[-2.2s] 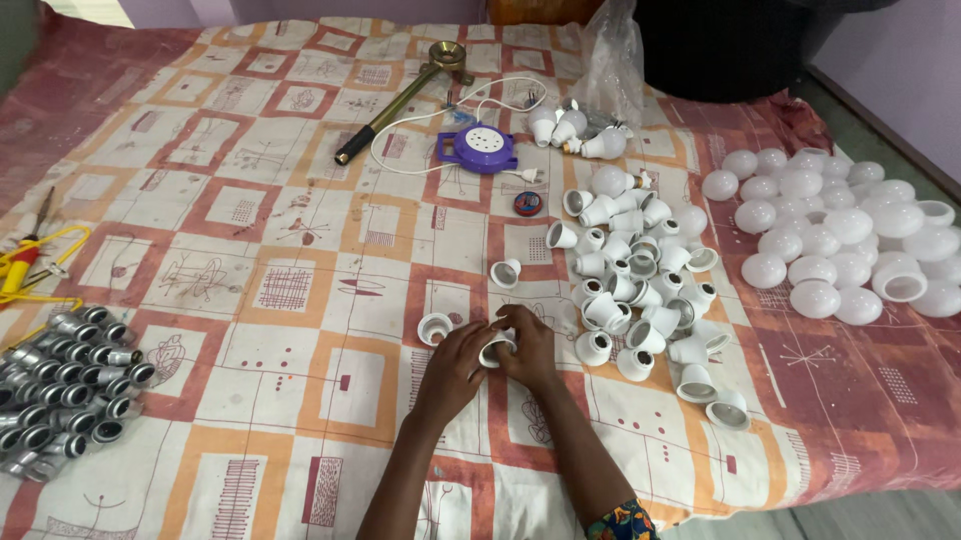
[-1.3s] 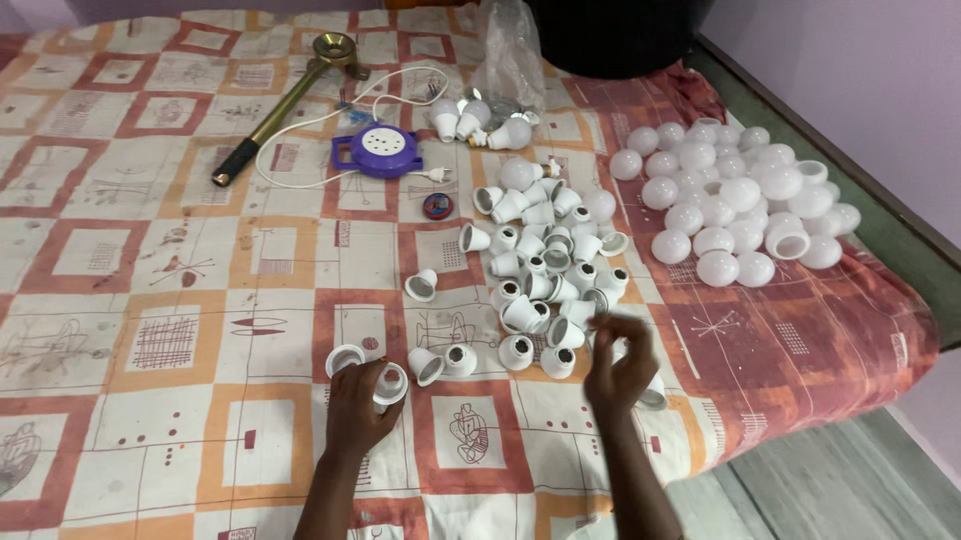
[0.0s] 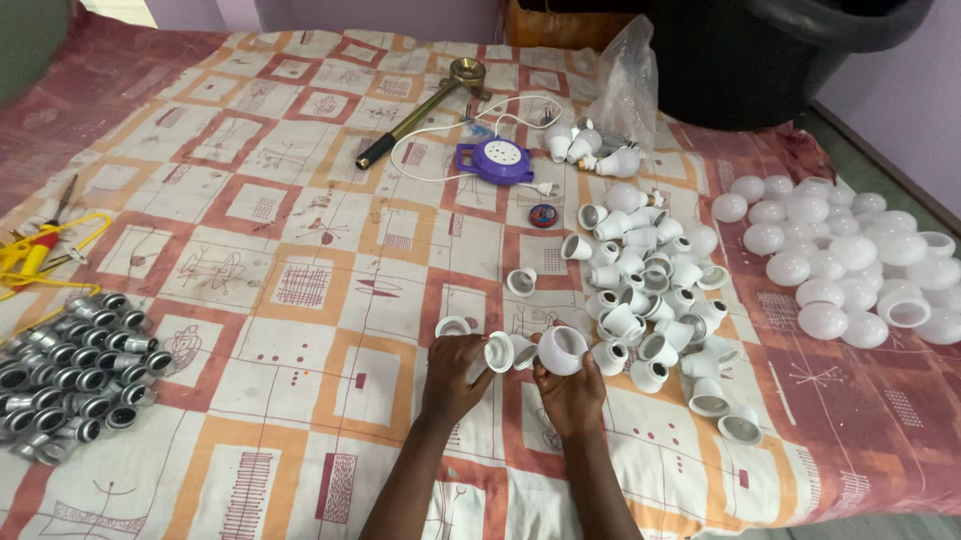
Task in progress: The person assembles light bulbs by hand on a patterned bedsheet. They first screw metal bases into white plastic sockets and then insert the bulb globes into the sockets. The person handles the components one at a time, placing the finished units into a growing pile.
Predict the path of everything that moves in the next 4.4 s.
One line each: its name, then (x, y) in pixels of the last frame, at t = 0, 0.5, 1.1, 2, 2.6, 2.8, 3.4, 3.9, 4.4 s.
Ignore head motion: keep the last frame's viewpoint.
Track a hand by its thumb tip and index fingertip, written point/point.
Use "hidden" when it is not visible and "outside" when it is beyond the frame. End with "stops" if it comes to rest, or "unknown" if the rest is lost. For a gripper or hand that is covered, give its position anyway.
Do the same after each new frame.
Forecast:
white frosted bulb globe: (562, 349) (543, 360) (533, 362) (535, 368) (534, 368) (530, 364) (523, 358) (526, 361) (530, 364)
left hand: (495, 369)/(484, 340) (494, 369)/(484, 339) (499, 374)/(500, 343) (502, 380)/(501, 348) (503, 386)/(502, 349) (498, 382)/(501, 345) (495, 372)/(492, 342) (497, 379)/(496, 343) (497, 383)/(502, 347)
right hand: (591, 351)/(560, 326) (532, 381)/(555, 336) (513, 380)/(541, 336) (515, 382)/(539, 345) (512, 385)/(539, 345) (512, 383)/(539, 340) (513, 381)/(531, 333) (517, 380)/(532, 335) (522, 377)/(534, 339)

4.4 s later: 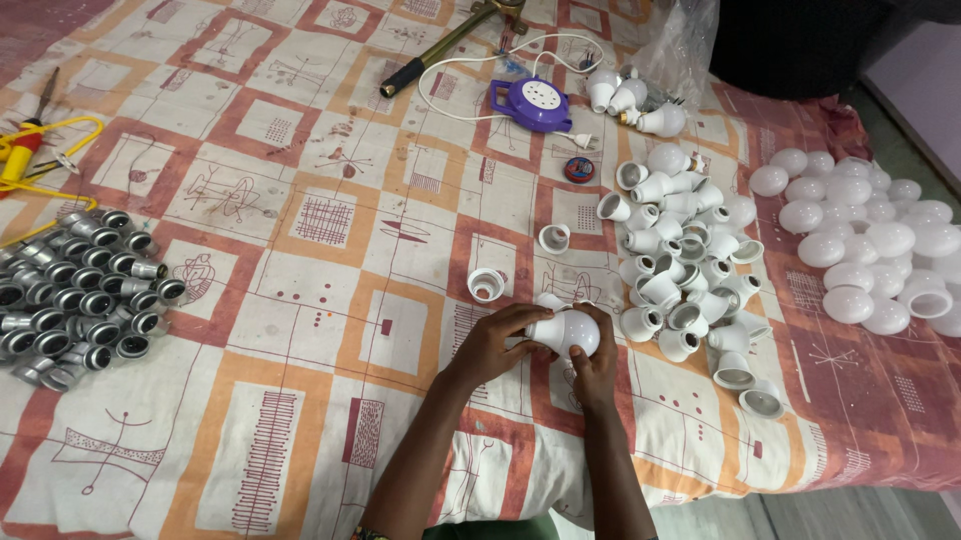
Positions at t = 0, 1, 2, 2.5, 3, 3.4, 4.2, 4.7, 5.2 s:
white plastic bulb socket: (545, 330) (532, 332) (526, 321) (537, 329) (541, 328) (537, 328) (540, 333) (527, 322) (533, 319)
left hand: (542, 349)/(552, 313) (538, 331)/(542, 321) (507, 304)/(530, 301) (540, 349)/(542, 313) (545, 352)/(547, 313) (540, 349)/(543, 313) (548, 356)/(555, 310) (537, 342)/(527, 299) (540, 341)/(528, 297)
right hand: (572, 346)/(580, 308) (550, 356)/(564, 315) (569, 359)/(608, 316) (539, 355)/(579, 313) (550, 347)/(574, 309) (555, 339)/(557, 312) (576, 335)/(589, 310) (585, 342)/(603, 294) (573, 344)/(607, 305)

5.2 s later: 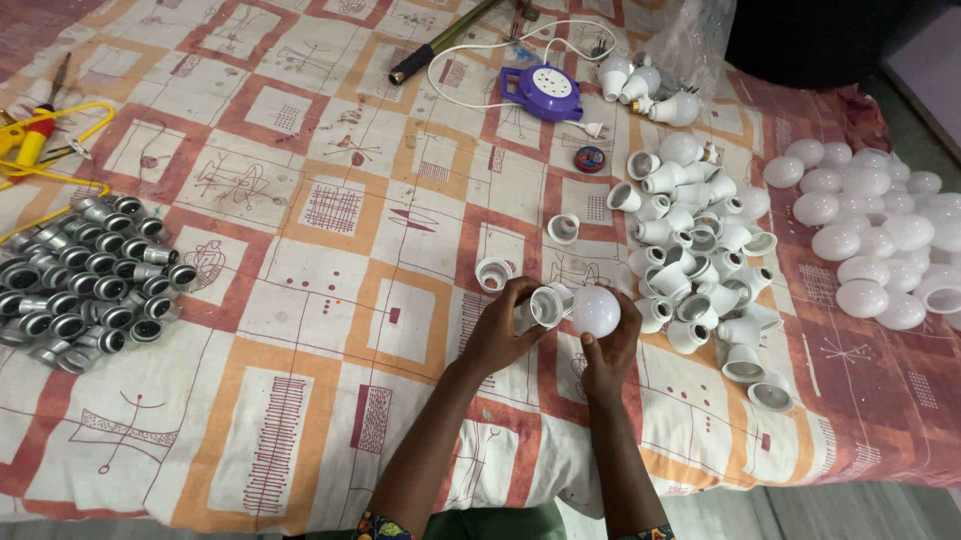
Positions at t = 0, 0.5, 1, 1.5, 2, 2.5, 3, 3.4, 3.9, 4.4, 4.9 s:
left hand: (550, 329)/(539, 285) (550, 326)/(538, 287) (546, 323)/(530, 276) (544, 316)/(532, 305) (538, 313)/(529, 306) (545, 321)/(531, 299) (543, 320)/(521, 277) (545, 324)/(535, 284) (535, 313)/(531, 291) (544, 324)/(538, 292) (549, 330)/(544, 296)
right hand: (584, 331)/(618, 294) (611, 327)/(602, 302) (645, 317)/(607, 305) (648, 316)/(604, 304) (638, 314)/(601, 301) (632, 313)/(601, 299) (627, 314)/(601, 298) (595, 319)/(614, 289) (589, 323)/(612, 287) (571, 330)/(601, 292) (567, 332)/(597, 294)

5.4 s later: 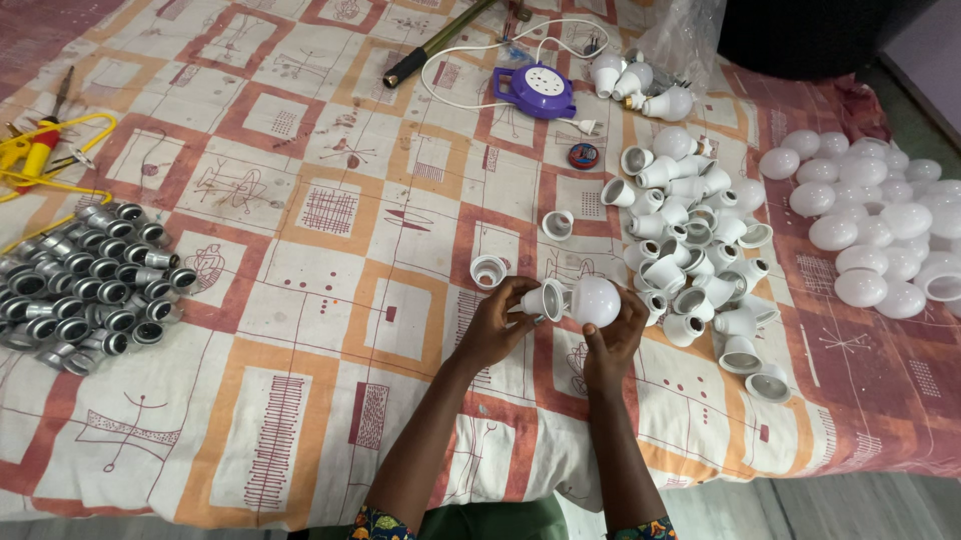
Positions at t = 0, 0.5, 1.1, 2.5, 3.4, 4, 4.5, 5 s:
white plastic bulb socket: (542, 300) (540, 303) (538, 306) (512, 301) (507, 304) (515, 298) (512, 295) (502, 294)
white frosted bulb globe: (595, 301) (577, 303) (571, 301) (539, 313) (529, 326) (547, 308) stops
left hand: (540, 320)/(537, 288) (545, 324)/(540, 291) (542, 324)/(545, 287) (515, 300)/(520, 289) (522, 297)/(511, 290) (529, 299)/(517, 274) (516, 291)/(512, 270) (512, 289)/(509, 279)
right hand: (584, 323)/(623, 291) (564, 326)/(598, 287) (563, 325)/(591, 287) (529, 340)/(558, 295) (513, 341)/(534, 304) (555, 307)/(545, 287) (537, 320)/(544, 287) (544, 325)/(540, 283)

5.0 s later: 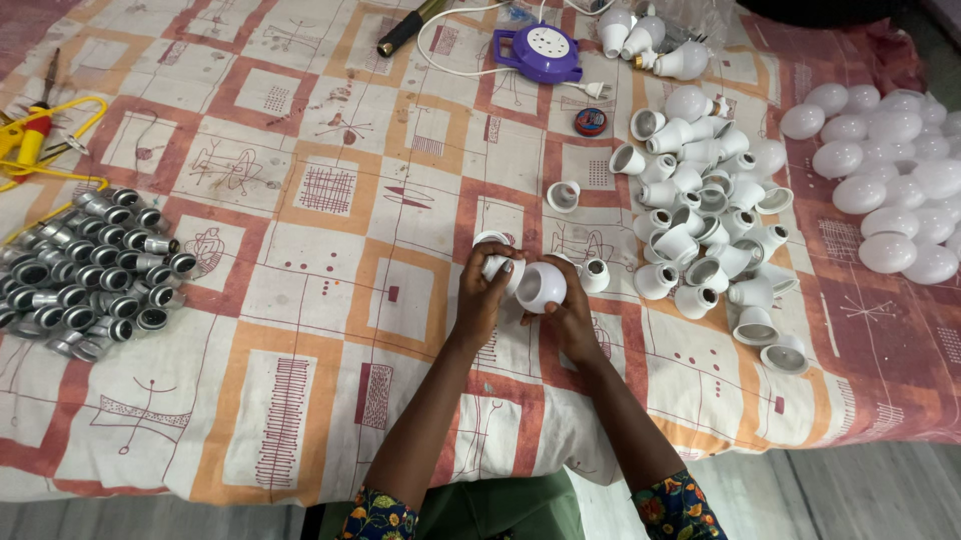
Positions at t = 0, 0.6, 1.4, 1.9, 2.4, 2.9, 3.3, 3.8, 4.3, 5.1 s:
white plastic bulb socket: (503, 272) (508, 295) (483, 275) (505, 273) (511, 274) (522, 278) (523, 279) (526, 281) (519, 271) (519, 274)
left hand: (512, 266)/(510, 255) (549, 316)/(545, 268) (459, 244)/(475, 238) (496, 257)/(502, 248) (510, 267)/(514, 258) (532, 281)/(528, 264) (535, 284)/(532, 267) (537, 289)/(533, 270) (531, 283)/(526, 251) (536, 288)/(536, 260)
right hand: (547, 303)/(542, 259) (564, 305)/(554, 256) (540, 308)/(552, 259) (518, 317)/(539, 264) (522, 310)/(546, 260) (527, 309)/(556, 263) (536, 307)/(552, 266) (548, 300)/(550, 271) (539, 296)/(551, 259) (537, 309)/(553, 253)

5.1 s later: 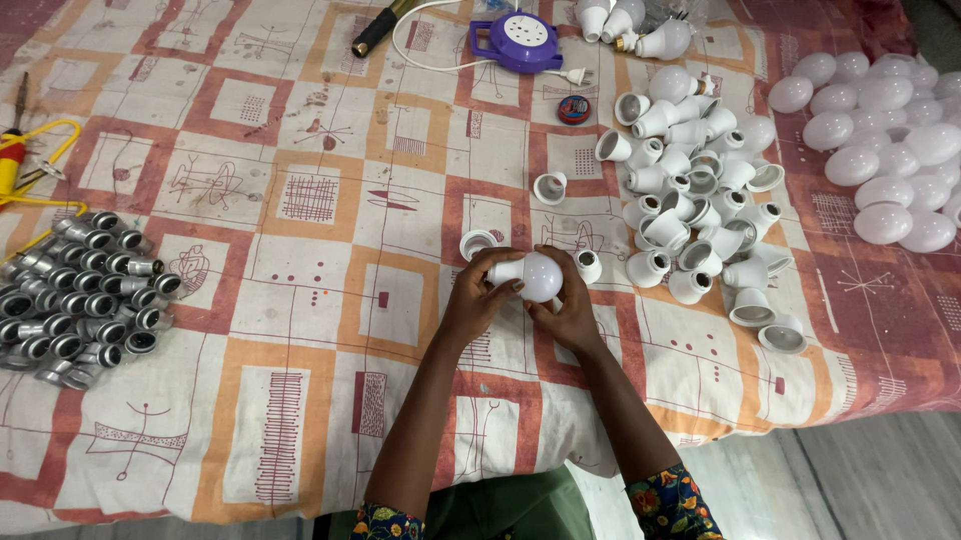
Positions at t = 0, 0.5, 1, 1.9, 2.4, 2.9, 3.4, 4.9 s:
white plastic bulb socket: (506, 273) (510, 276) (515, 283) (520, 283) (502, 264) (496, 263) (493, 256) (518, 271)
white frosted bulb globe: (541, 276) (545, 278) (547, 278) (548, 279) (553, 274) (548, 276) (602, 260) (796, 201)
left hand: (524, 286)/(522, 257) (524, 294)/(524, 259) (528, 305)/(531, 273) (533, 310)/(536, 280) (519, 285)/(512, 249) (504, 279)/(491, 265) (501, 272)/(496, 261) (434, 261)/(429, 225)
right hand: (527, 307)/(539, 249) (533, 309)/(540, 250) (539, 297)/(538, 257) (549, 295)/(547, 266) (533, 294)/(561, 255) (528, 293)/(572, 259) (579, 276)/(635, 254) (508, 278)/(524, 241)

